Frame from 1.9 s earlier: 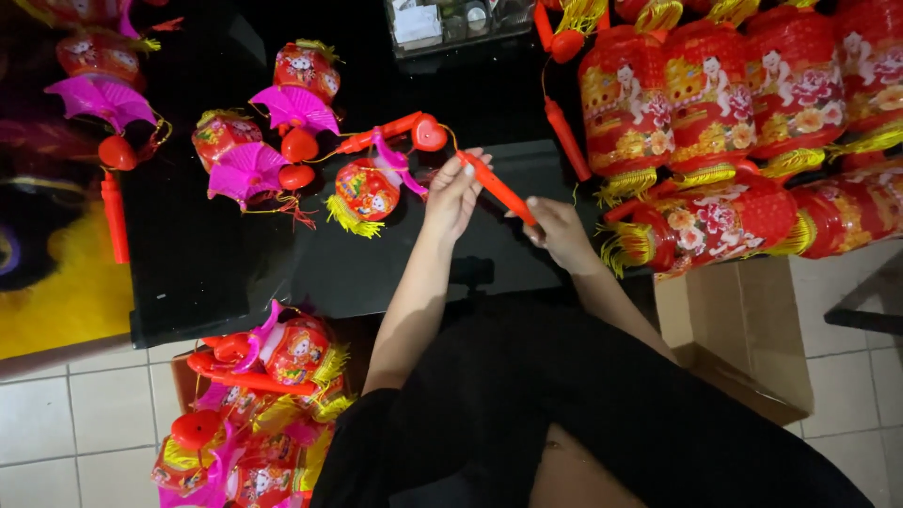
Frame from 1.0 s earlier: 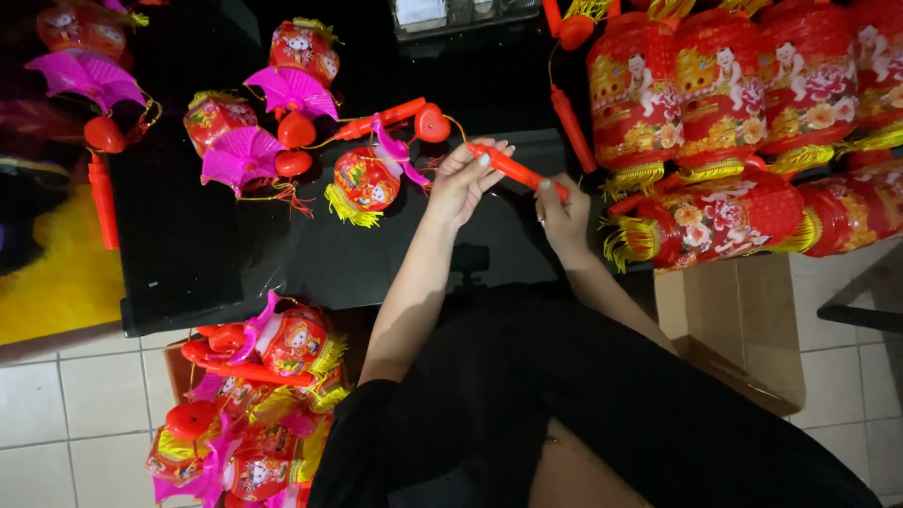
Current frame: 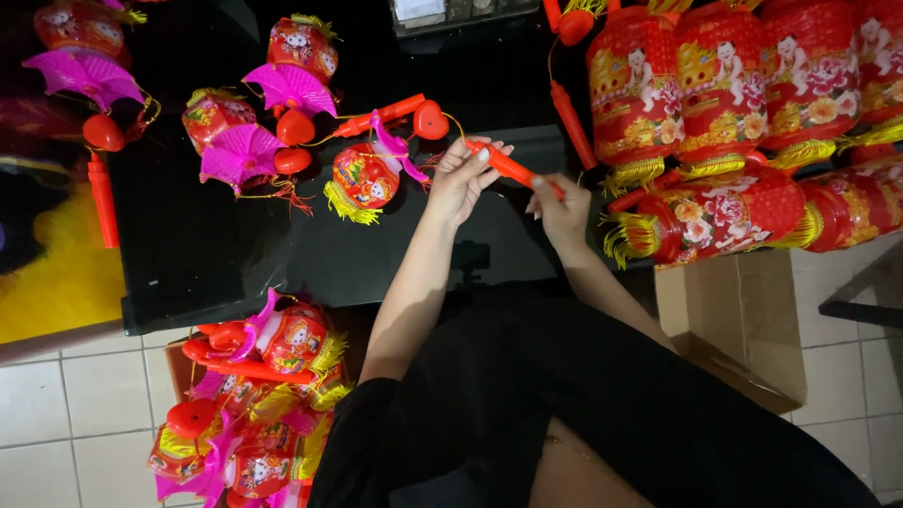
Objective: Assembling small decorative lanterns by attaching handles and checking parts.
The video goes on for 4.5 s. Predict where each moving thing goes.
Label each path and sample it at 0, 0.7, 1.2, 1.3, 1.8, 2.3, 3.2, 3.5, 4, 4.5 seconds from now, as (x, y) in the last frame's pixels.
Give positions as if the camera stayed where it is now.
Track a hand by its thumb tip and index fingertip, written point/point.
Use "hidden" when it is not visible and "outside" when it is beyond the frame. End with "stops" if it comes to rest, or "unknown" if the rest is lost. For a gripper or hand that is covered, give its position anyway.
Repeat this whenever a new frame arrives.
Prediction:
red plastic lantern handle: (515, 169) (514, 169) (516, 169) (516, 169) (492, 186) (534, 161) (528, 145) (546, 172) (503, 180) (505, 172)
left hand: (488, 151)/(489, 139) (490, 151)/(492, 139) (492, 152)/(493, 139) (488, 148)/(490, 138) (459, 131)/(472, 134) (475, 135)/(481, 139) (481, 153)/(484, 137) (483, 156)/(483, 140) (475, 147)/(475, 134) (485, 150)/(482, 127)
right hand: (533, 178)/(531, 178) (526, 179)/(528, 177) (535, 178)/(533, 181) (531, 180)/(537, 173) (485, 195)/(488, 181) (510, 169)/(520, 155) (513, 150)/(526, 137) (542, 166)/(539, 155) (507, 196)/(511, 185) (508, 191)/(519, 170)

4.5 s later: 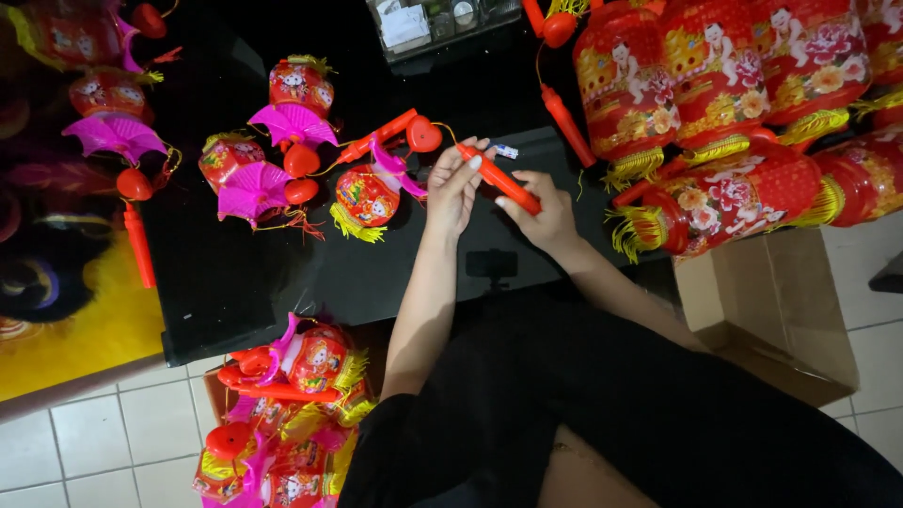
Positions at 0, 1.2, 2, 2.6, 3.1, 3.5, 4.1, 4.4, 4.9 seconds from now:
small red lantern with pink roof: (368, 195) (368, 195) (368, 195) (368, 195) (368, 195) (368, 195) (368, 195) (368, 195) (417, 177)
red plastic lantern handle: (501, 179) (507, 176) (508, 179) (508, 181) (508, 182) (510, 179) (507, 178) (519, 181) (525, 184)
left hand: (479, 161)/(475, 139) (491, 167)/(486, 141) (499, 174)/(490, 150) (502, 177)/(494, 153) (502, 180)/(493, 156) (503, 178)/(494, 155) (503, 184)/(498, 158) (507, 194)/(504, 163) (446, 203)/(410, 134)

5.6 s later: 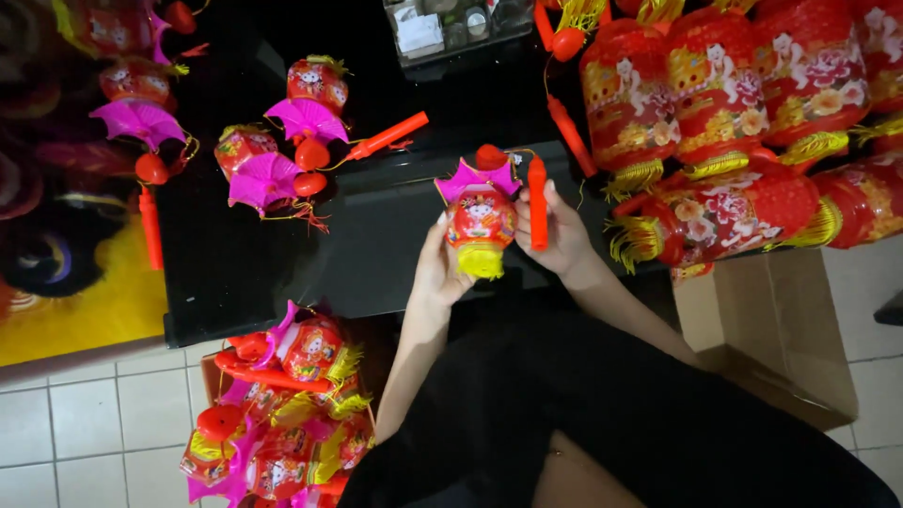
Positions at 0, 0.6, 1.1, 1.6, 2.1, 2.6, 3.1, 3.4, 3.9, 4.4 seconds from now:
small red lantern with pink roof: (481, 219) (501, 233) (487, 224) (398, 215) (379, 218) stops
red plastic lantern handle: (538, 205) (549, 206) (560, 207) (514, 188) (516, 195) (511, 191) (515, 187) stops
left hand: (448, 212)/(485, 215) (499, 262)/(504, 241) (496, 265)/(458, 205) (428, 229)/(375, 202) (496, 181)/(496, 167) (493, 182)/(494, 164) (489, 180)/(489, 160) (487, 181)/(487, 164) stops
right hand: (548, 182)/(521, 199) (549, 256)/(549, 228) (543, 220)/(537, 197) (524, 203)/(520, 189) (518, 204)/(518, 180) (510, 200)/(516, 189) (524, 194)/(533, 188) (537, 189)/(536, 185) (540, 185)/(537, 177) (539, 185)/(544, 177)

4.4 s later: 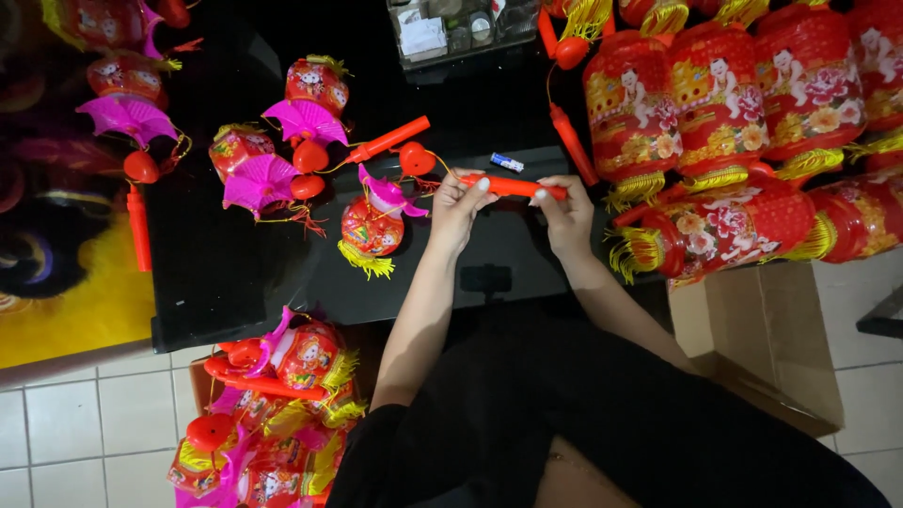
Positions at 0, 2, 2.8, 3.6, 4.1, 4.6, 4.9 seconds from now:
small red lantern with pink roof: (372, 224) (479, 292) (264, 466) (271, 451) stops
red plastic lantern handle: (514, 188) (594, 206) (299, 401) hidden hidden hidden hidden
small red lantern with pink roof: (313, 92) hidden hidden hidden hidden (451, 182) (494, 234)
left hand: (484, 181)/(481, 170) (466, 332)/(400, 280) (269, 432)/(231, 492) (280, 418)/(234, 456) (423, 206)/(383, 192) (410, 194)/(359, 175) (433, 232)/(447, 192)
right hand: (540, 190)/(544, 182) (594, 247)/(578, 189) (294, 406)/(278, 394) unknown

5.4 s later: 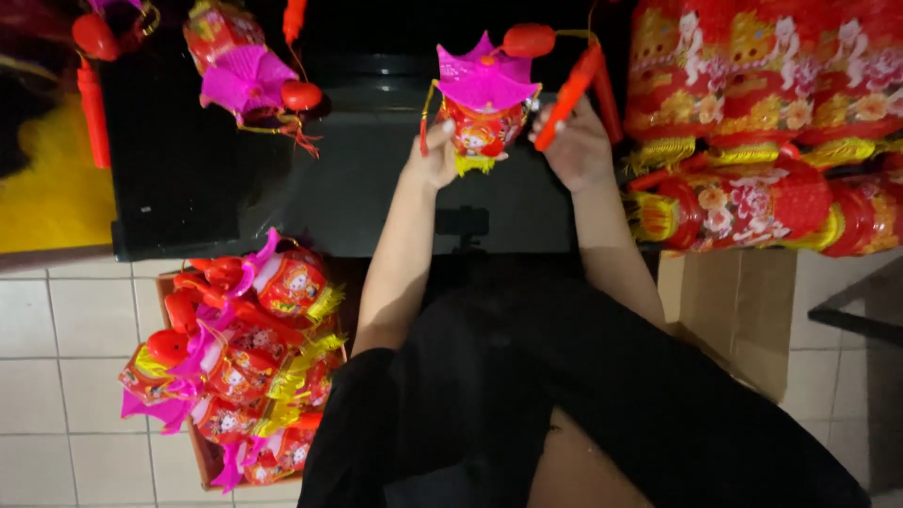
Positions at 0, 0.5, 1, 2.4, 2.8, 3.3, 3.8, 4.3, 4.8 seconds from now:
small red lantern with pink roof: (484, 113) (504, 128) (507, 130) (508, 118) (514, 118) (520, 134) (513, 146) (482, 140) (496, 125)
left hand: (455, 131)/(482, 105) (483, 121)/(480, 103) (463, 134)/(443, 110) (486, 161)/(502, 149) (465, 160)/(471, 156) (474, 126)/(486, 109) (486, 175)/(459, 100) (479, 160)/(471, 119) (501, 136)/(472, 102)
right hand: (560, 125)/(560, 102) (523, 168)/(530, 98) (506, 174)/(519, 111) (513, 151)/(520, 109) (522, 149)/(535, 88) (532, 157)/(534, 101) (531, 158)/(524, 111) (527, 131)/(527, 121) (514, 151)/(526, 95)

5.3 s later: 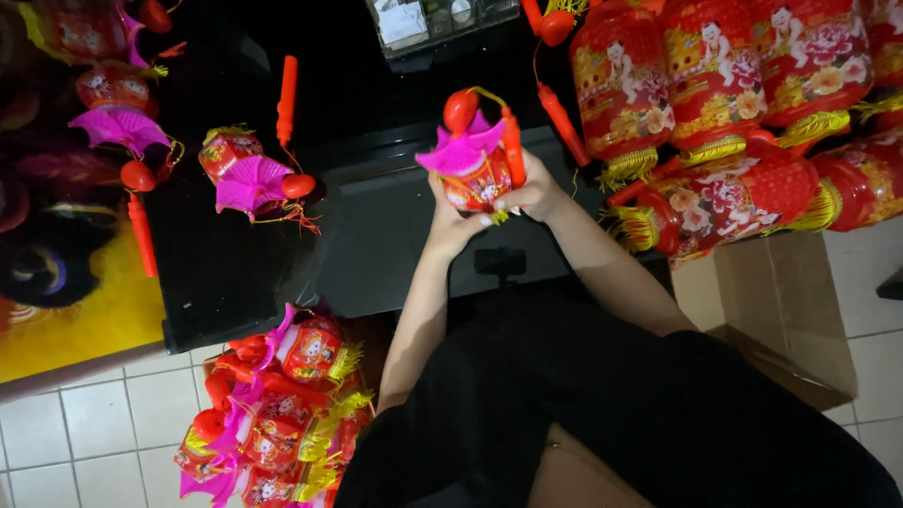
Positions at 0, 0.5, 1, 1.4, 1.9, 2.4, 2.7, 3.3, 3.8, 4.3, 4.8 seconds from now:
small red lantern with pink roof: (474, 169) (489, 153) (501, 135) (491, 155) (489, 149) (495, 138) (499, 135) (485, 151) (487, 141) (443, 186) (415, 204)
left hand: (498, 216)/(442, 154) (486, 198)/(488, 213) (487, 231)/(492, 210) (507, 223)/(514, 198) (491, 199)/(503, 199) (485, 219)/(497, 209) (486, 237)/(499, 228) (505, 222)/(507, 197) (479, 232)/(476, 212) (481, 208)/(417, 172) (373, 207)/(417, 196)
right hand: (488, 210)/(484, 144) (492, 188)/(503, 131) (514, 166)/(520, 132) (499, 186)/(509, 132) (501, 186)/(506, 136) (507, 173)/(511, 132) (514, 166)/(516, 134) (499, 186)/(499, 140) (502, 171)/(500, 127) (480, 229)/(478, 177) (546, 177)/(510, 186)

